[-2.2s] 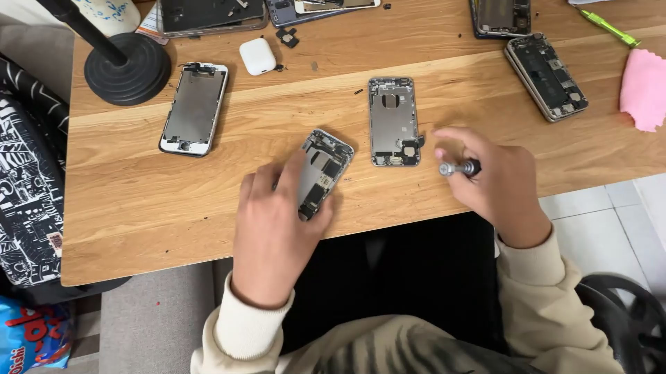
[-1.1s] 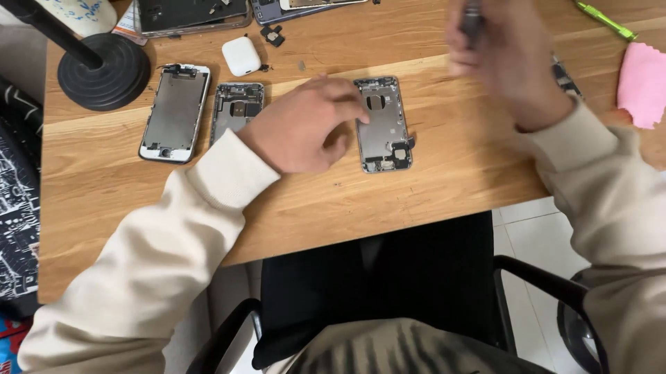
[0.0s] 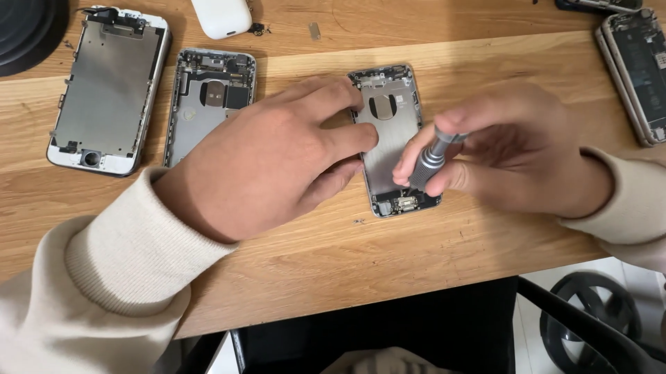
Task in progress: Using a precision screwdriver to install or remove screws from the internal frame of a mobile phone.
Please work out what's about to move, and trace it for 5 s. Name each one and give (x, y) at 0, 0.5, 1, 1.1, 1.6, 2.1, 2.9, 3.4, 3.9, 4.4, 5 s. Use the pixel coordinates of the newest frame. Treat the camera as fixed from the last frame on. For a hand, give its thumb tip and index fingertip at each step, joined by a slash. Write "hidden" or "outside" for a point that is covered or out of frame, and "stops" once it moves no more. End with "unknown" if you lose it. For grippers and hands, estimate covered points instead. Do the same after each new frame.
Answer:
silver precision screwdriver: (431, 160) (422, 175) (430, 184) (432, 186) (434, 190) (429, 189) (429, 165) (443, 89) (451, 89) (398, 190) (395, 216)
mostly empty silver phone housing: (394, 140) (391, 139) (394, 139) (393, 140) (395, 140) (394, 139) (394, 140) (402, 156) (402, 154) (397, 153) (395, 153)
left hand: (356, 166)/(367, 145) (358, 168)/(365, 147) (357, 169)/(374, 147) (357, 168)/(371, 146) (362, 173)/(374, 145) (361, 170)/(373, 144) (360, 168)/(370, 147) (394, 196)/(394, 151) (390, 167)/(388, 161) (378, 160)/(381, 99) (379, 164)/(378, 99)
right hand: (439, 189)/(441, 124) (432, 193)/(429, 153) (445, 214)/(451, 159) (437, 226)/(459, 166) (450, 178)/(450, 175) (429, 224)/(453, 183) (417, 202)/(436, 132) (427, 136)/(473, 16) (432, 136)/(491, 22) (390, 210)/(390, 178) (400, 255)/(408, 216)

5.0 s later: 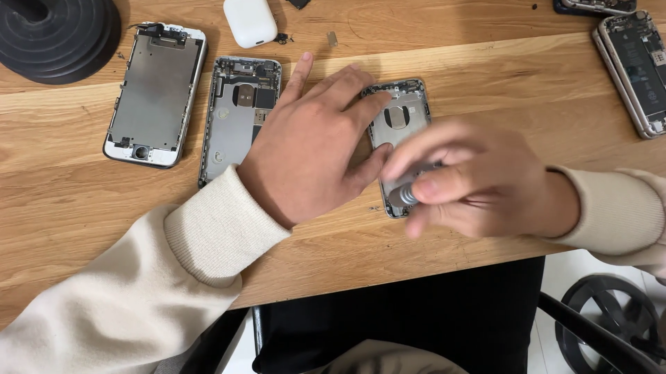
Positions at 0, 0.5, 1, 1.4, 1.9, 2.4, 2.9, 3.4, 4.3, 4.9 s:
silver precision screwdriver: (406, 195) (403, 194) (401, 192) (400, 193) (403, 195) (393, 192) (441, 60) (448, 81) (427, 179) (442, 179)
left hand: (390, 156)/(390, 97) (386, 156)/(387, 95) (385, 165)/(388, 97) (391, 152)/(398, 102) (387, 153)/(397, 110) (388, 153)/(394, 112) (401, 156)/(394, 132) (395, 156)/(398, 146) (387, 169)/(390, 124) (387, 168)/(392, 124)
right hand: (410, 234)/(419, 191) (404, 178)/(405, 197) (402, 237)/(404, 188) (392, 220)/(410, 193) (421, 176)/(406, 188) (391, 200)/(382, 183) (424, 99)/outside (425, 104)/(476, 5) (434, 186)/(431, 168) (444, 222)/(471, 162)

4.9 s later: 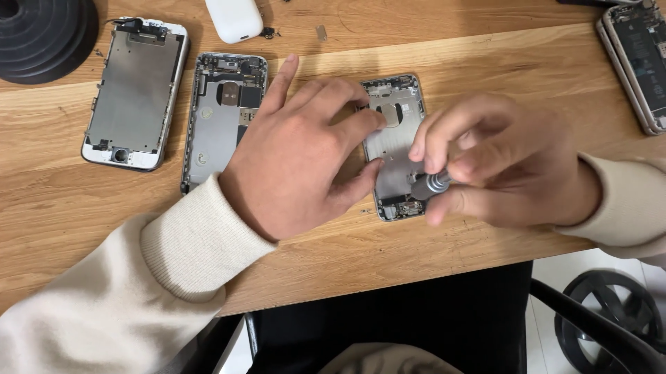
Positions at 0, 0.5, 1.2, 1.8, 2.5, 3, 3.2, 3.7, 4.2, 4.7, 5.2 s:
silver precision screwdriver: (434, 184) (429, 187) (423, 192) (433, 182) (415, 179) (446, 103) (462, 89) (431, 170) (425, 186) (437, 187) (428, 189)
left hand: (379, 170)/(384, 124) (374, 173)/(380, 127) (379, 170)/(381, 126) (378, 168)/(384, 124) (378, 166)/(380, 124) (408, 173)/(399, 162) (399, 162)/(396, 158) (382, 170)/(388, 116) stops
right hand: (438, 227)/(464, 167) (440, 171)/(431, 173) (442, 174)/(429, 181) (431, 201)/(451, 160) (415, 208)/(413, 162) (427, 144)/(480, 46) (436, 128)/(506, 29) (430, 195)/(440, 145) (433, 197)/(434, 177) (436, 198)/(456, 179) (444, 234)/(447, 178)

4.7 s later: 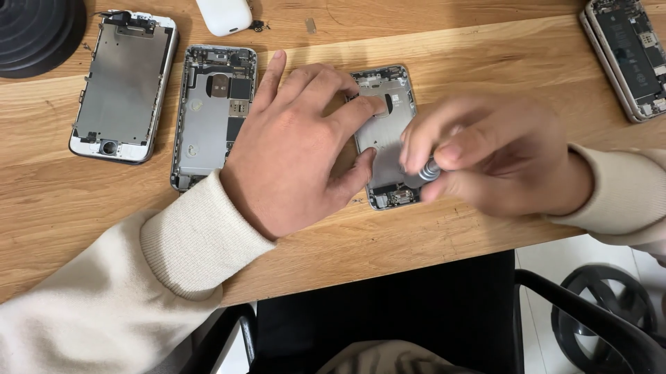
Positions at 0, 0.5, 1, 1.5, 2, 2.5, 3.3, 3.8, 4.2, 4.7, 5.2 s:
silver precision screwdriver: (429, 171) (420, 173) (424, 171) (421, 172) (413, 155) (441, 84) (427, 128) (427, 136) (432, 140) stops
left hand: (371, 160)/(379, 107) (373, 160)/(379, 104) (372, 160)/(383, 100) (376, 160)/(384, 97) (375, 160)/(386, 98) (404, 160)/(391, 157) (396, 188)/(389, 113) (394, 196)/(391, 118) stops
right hand: (428, 185)/(447, 159) (437, 219)/(437, 159) (427, 170)/(427, 154) (434, 214)/(436, 159) (405, 192)/(412, 126) (420, 125)/(473, 19) (420, 163)/(433, 94) (420, 167)/(437, 100) (438, 184)/(444, 119) (441, 133)/(432, 114) (428, 175)/(450, 114)

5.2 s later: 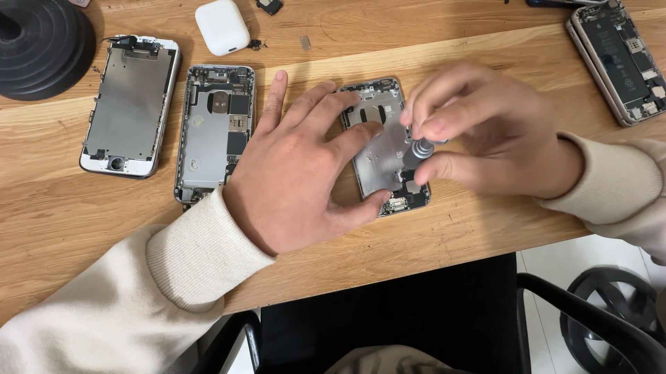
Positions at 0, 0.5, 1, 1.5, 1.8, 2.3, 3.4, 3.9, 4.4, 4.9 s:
silver precision screwdriver: (420, 150) (419, 146) (419, 152) (411, 147) (428, 120) (430, 111) (445, 135) (442, 132) stops
left hand: (389, 202)/(380, 129) (388, 203)/(381, 133) (389, 202)/(380, 129) (387, 201)/(379, 130) (397, 197)/(387, 152) (380, 170)/(377, 159) (387, 215)/(379, 132) stops
right hand: (417, 184)/(433, 127) (433, 137)/(415, 123) (415, 191)/(424, 137) (406, 178)/(413, 122) (419, 157)/(449, 77) (419, 141)/(448, 69) (448, 146)/(460, 106) (449, 163)/(467, 98) (451, 128)/(451, 112) (440, 175)/(457, 109)

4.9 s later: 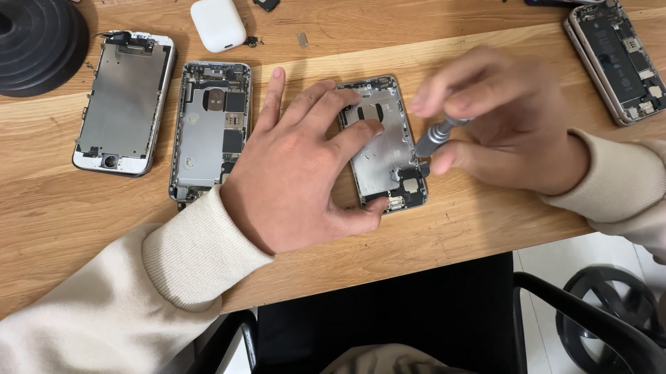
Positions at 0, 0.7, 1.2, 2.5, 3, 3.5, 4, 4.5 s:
silver precision screwdriver: (437, 134) (435, 135) (438, 91) (425, 94) (431, 110) (434, 97) (427, 107) (428, 103)
left hand: (385, 210)/(379, 130) (386, 210)/(381, 129) (389, 208)/(382, 134) (385, 205)/(371, 117) stops
right hand: (437, 173)/(455, 107) (432, 171)/(451, 115) (430, 130)/(457, 34) (415, 130)/(440, 57) (441, 118)/(447, 81) (429, 126)/(459, 65) (421, 147)/(442, 82) (436, 106)/(437, 70)

